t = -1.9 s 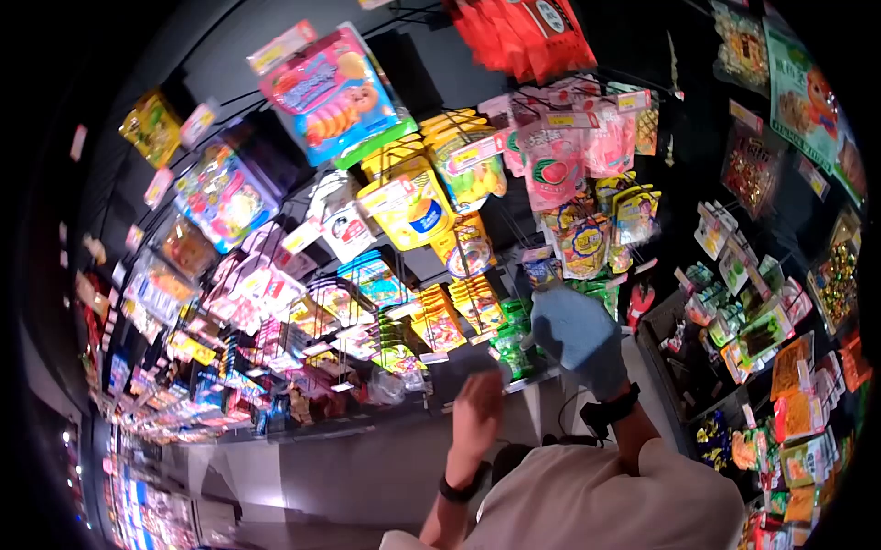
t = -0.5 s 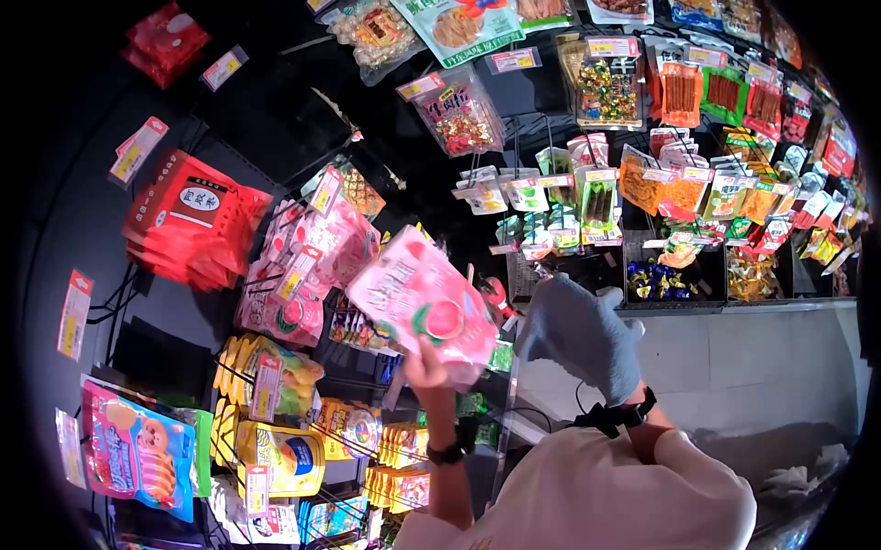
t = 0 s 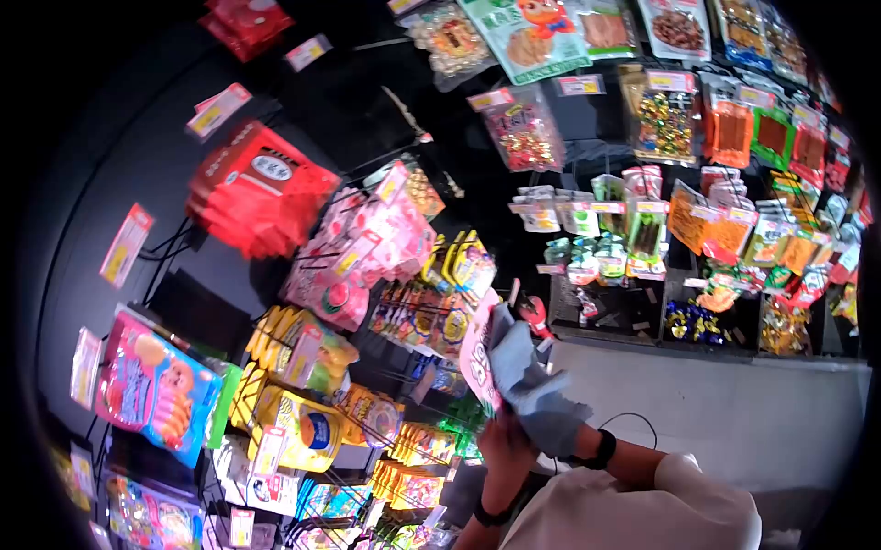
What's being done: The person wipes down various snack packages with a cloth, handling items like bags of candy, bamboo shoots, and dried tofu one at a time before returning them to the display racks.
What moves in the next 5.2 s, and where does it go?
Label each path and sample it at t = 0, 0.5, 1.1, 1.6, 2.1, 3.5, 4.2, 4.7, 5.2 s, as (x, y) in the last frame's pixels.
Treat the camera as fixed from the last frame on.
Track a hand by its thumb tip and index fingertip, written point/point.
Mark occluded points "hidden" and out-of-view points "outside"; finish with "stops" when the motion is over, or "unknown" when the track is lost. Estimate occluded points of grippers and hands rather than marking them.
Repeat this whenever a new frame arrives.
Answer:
gray cleaning cloth: (530, 382) (506, 409) (562, 438) (559, 470) (553, 439) (504, 432) (471, 292) (452, 248) (402, 248)
pink watermelon candy bag: (479, 351) (429, 434) (511, 426) (518, 445) (498, 435) (436, 433) (419, 325) (415, 281) (377, 279)
left hand: (517, 418)/(514, 412) (442, 478)/(446, 474) (495, 431)/(468, 417) (537, 444)/(522, 428) (525, 473)/(508, 445) (464, 460)/(438, 433) (395, 381)/(368, 365) (393, 337)/(392, 340) (368, 332)/(370, 332)
right hand: (516, 421)/(513, 405) (485, 452)/(473, 426) (519, 465)/(507, 414) (533, 448)/(523, 423) (512, 445)/(493, 433) (493, 426)/(475, 413) (461, 304)/(462, 301) (429, 249)/(428, 242) (396, 262)/(394, 254)

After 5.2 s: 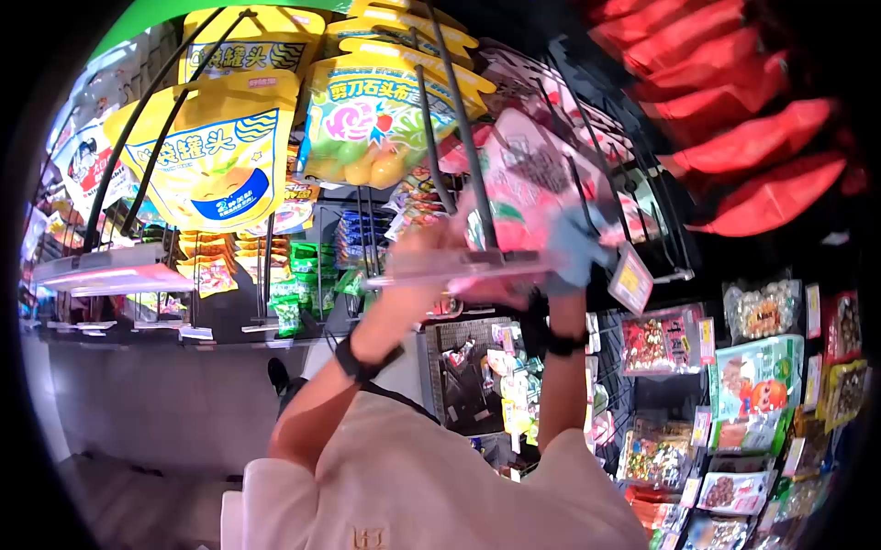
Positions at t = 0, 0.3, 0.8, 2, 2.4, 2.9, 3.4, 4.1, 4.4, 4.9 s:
gray cleaning cloth: (575, 247) (524, 291) (358, 438) outside outside outside outside outside outside outside
pink watermelon candy bag: (520, 199) (504, 169) stops
yellow peach snack pouch: (209, 158) (209, 158) (209, 158) (228, 475) outside outside outside (207, 527) (191, 522) (211, 496)
left hand: (455, 235)/(452, 234) (414, 268)/(410, 216) (209, 325)/(178, 273) (182, 482)/(188, 455) outside outside outside (214, 546)/(230, 545) (200, 532)/(222, 536) (151, 457)/(166, 461)
right hand: (553, 237)/(562, 228) (512, 279)/(528, 274) (369, 420)/(432, 417) outside outside/(278, 548) outside outside outside outside/(215, 528) outside

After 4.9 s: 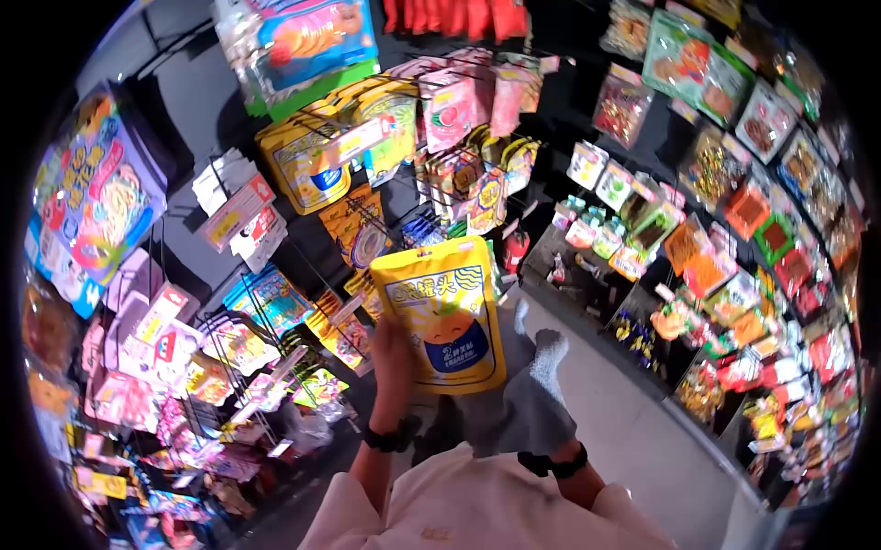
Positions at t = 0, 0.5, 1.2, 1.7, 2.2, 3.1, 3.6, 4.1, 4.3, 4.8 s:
gray cleaning cloth: (530, 401) (437, 285) (436, 221) (415, 214) (382, 219) (431, 247) (494, 258) (527, 290) (473, 335) (374, 334)
yellow peach snack pouch: (440, 316) (404, 233) (411, 212) (410, 205) (325, 164) stops
White Rabbit candy bag: (255, 231) (255, 231) (255, 231) (255, 231) (255, 231) (319, 209) (398, 235) (468, 289) (441, 298) (347, 335)
left hand: (385, 315)/(397, 322) (375, 272)/(372, 268) (344, 224)/(344, 220) (352, 229)/(351, 219) (284, 222)/(270, 212) (271, 231)/(279, 220) (386, 258)/(391, 253) (456, 300)/(448, 290) (442, 320)/(435, 310) (346, 363)/(344, 344)
right hand: (539, 388)/(516, 377) (433, 294)/(425, 279) (405, 228)/(420, 192) (387, 205)/(404, 172) (384, 230)/(385, 220) (414, 242)/(413, 238) (480, 250)/(473, 242) (489, 300)/(489, 275) (451, 331)/(453, 303) (357, 361)/(362, 321)

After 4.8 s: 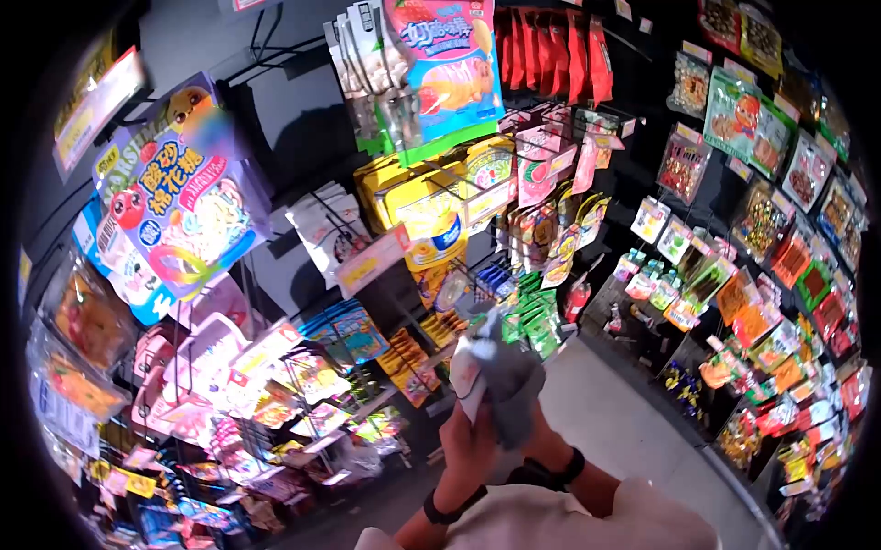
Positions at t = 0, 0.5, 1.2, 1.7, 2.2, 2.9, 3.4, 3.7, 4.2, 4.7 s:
gray cleaning cloth: (507, 378) (495, 418) (528, 398) (480, 391) (449, 406) (468, 414) (482, 409) (494, 397) (511, 384) (488, 409)
White Rabbit candy bag: (469, 378) (436, 403) (421, 394) (409, 402) (372, 393) (390, 367) (390, 320) (399, 297) (403, 289) (358, 270)
left hand: (483, 405)/(480, 388) (426, 398)/(433, 393) (398, 401)/(402, 409) (416, 433)/(414, 434) (377, 424)/(383, 429) (388, 379)/(395, 359) (390, 338)/(388, 314) (399, 319)/(399, 298) (402, 305)/(397, 289) (379, 291)/(371, 281)
right hand: (490, 403)/(494, 366) (459, 395)/(484, 373) (473, 397)/(479, 369) (443, 435)/(439, 415) (416, 445)/(418, 413) (434, 408)/(455, 380) (469, 387)/(470, 384) (487, 372)/(487, 365) (505, 368)/(503, 357) (480, 389)/(480, 383)

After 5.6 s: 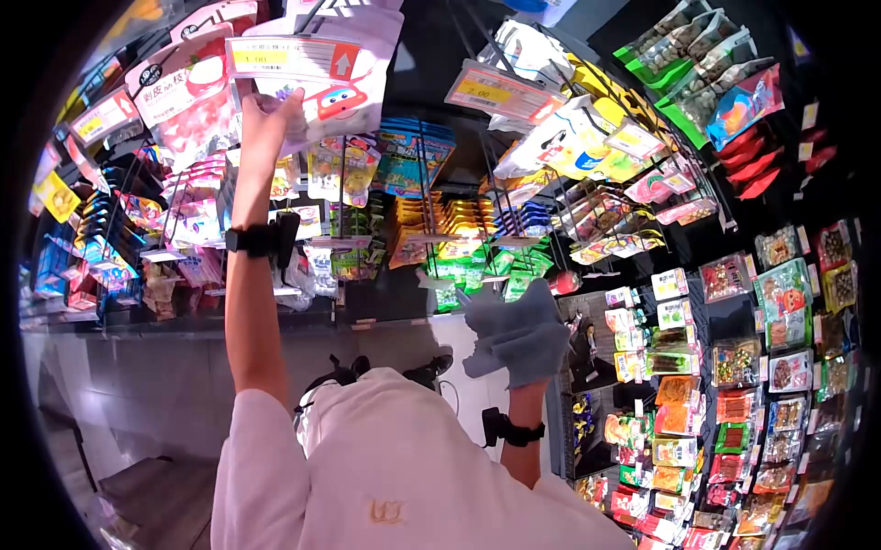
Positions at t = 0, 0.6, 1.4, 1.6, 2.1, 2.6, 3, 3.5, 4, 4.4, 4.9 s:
gray cleaning cloth: (515, 333) (516, 359) (543, 371) (542, 380) (539, 383) (533, 387) (511, 368) (500, 373) (459, 336) (433, 326) (472, 360)
pale purple marshmallow bag: (317, 80) (350, 86) (361, 92) stops
blue maze candy package: (410, 161) (410, 161) (410, 161) (410, 161) (406, 168) (405, 192) (396, 247) (392, 273) (384, 283) (371, 296) (433, 297)
left hand: (298, 92)/(276, 86) (369, 160)/(366, 149) (398, 141)/(405, 130) (401, 136)/(410, 123) (408, 136)/(408, 135) (414, 160)/(413, 159) (417, 217)/(415, 212) (406, 244)/(406, 238) (395, 259)/(390, 251) (394, 274)/(391, 269) (480, 260)/(475, 257)
right hand: (530, 318)/(521, 308) (541, 345)/(523, 335) (560, 364)/(546, 357) (561, 371)/(551, 365) (561, 381)/(555, 373) (547, 379)/(544, 372) (514, 360)/(515, 350) (513, 365)/(508, 354) (458, 325)/(451, 315) (434, 334)/(437, 314) (465, 357)/(470, 336)

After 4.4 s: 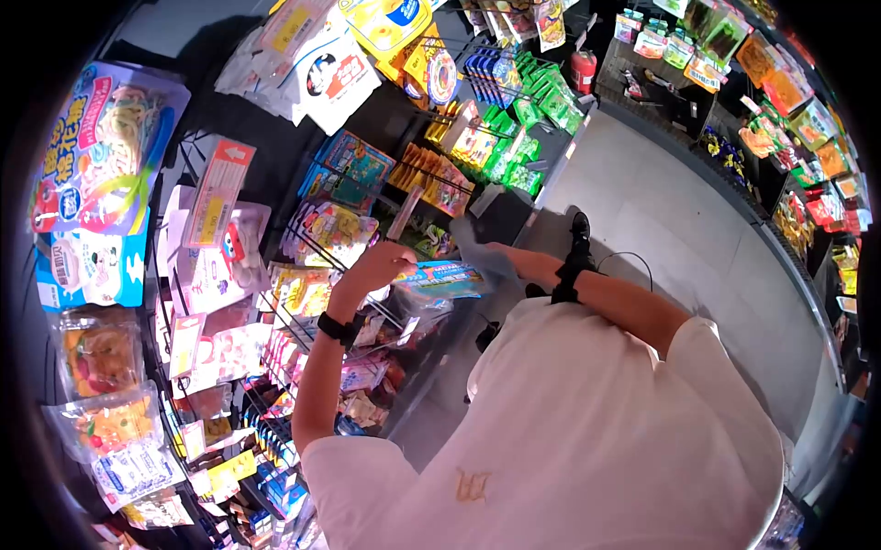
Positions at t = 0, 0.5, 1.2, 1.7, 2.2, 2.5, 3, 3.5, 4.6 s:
gray cleaning cloth: (485, 258) (531, 255) (565, 197) (633, 160) (683, 174) (655, 174) (632, 182) (505, 201) (487, 220)
blue maze candy package: (438, 280) (458, 241) (480, 182) (478, 184) (488, 188) (518, 194) (486, 192) (442, 148) (385, 130)
left hand: (414, 264)/(411, 262) (399, 220)/(397, 220) (449, 239)/(448, 223) (435, 227)/(447, 221) (432, 227)/(443, 218) (453, 230)/(472, 219) (459, 230)/(462, 222) (475, 233)/(467, 214) (420, 215)/(407, 201)
right hand: (491, 264)/(477, 246) (522, 262)/(509, 240) (563, 185)/(558, 166) (663, 188)/(653, 158) (700, 229)/(712, 189) (724, 209)/(697, 176) (667, 217)/(638, 199) (494, 252)/(489, 217) (470, 270)/(451, 225)

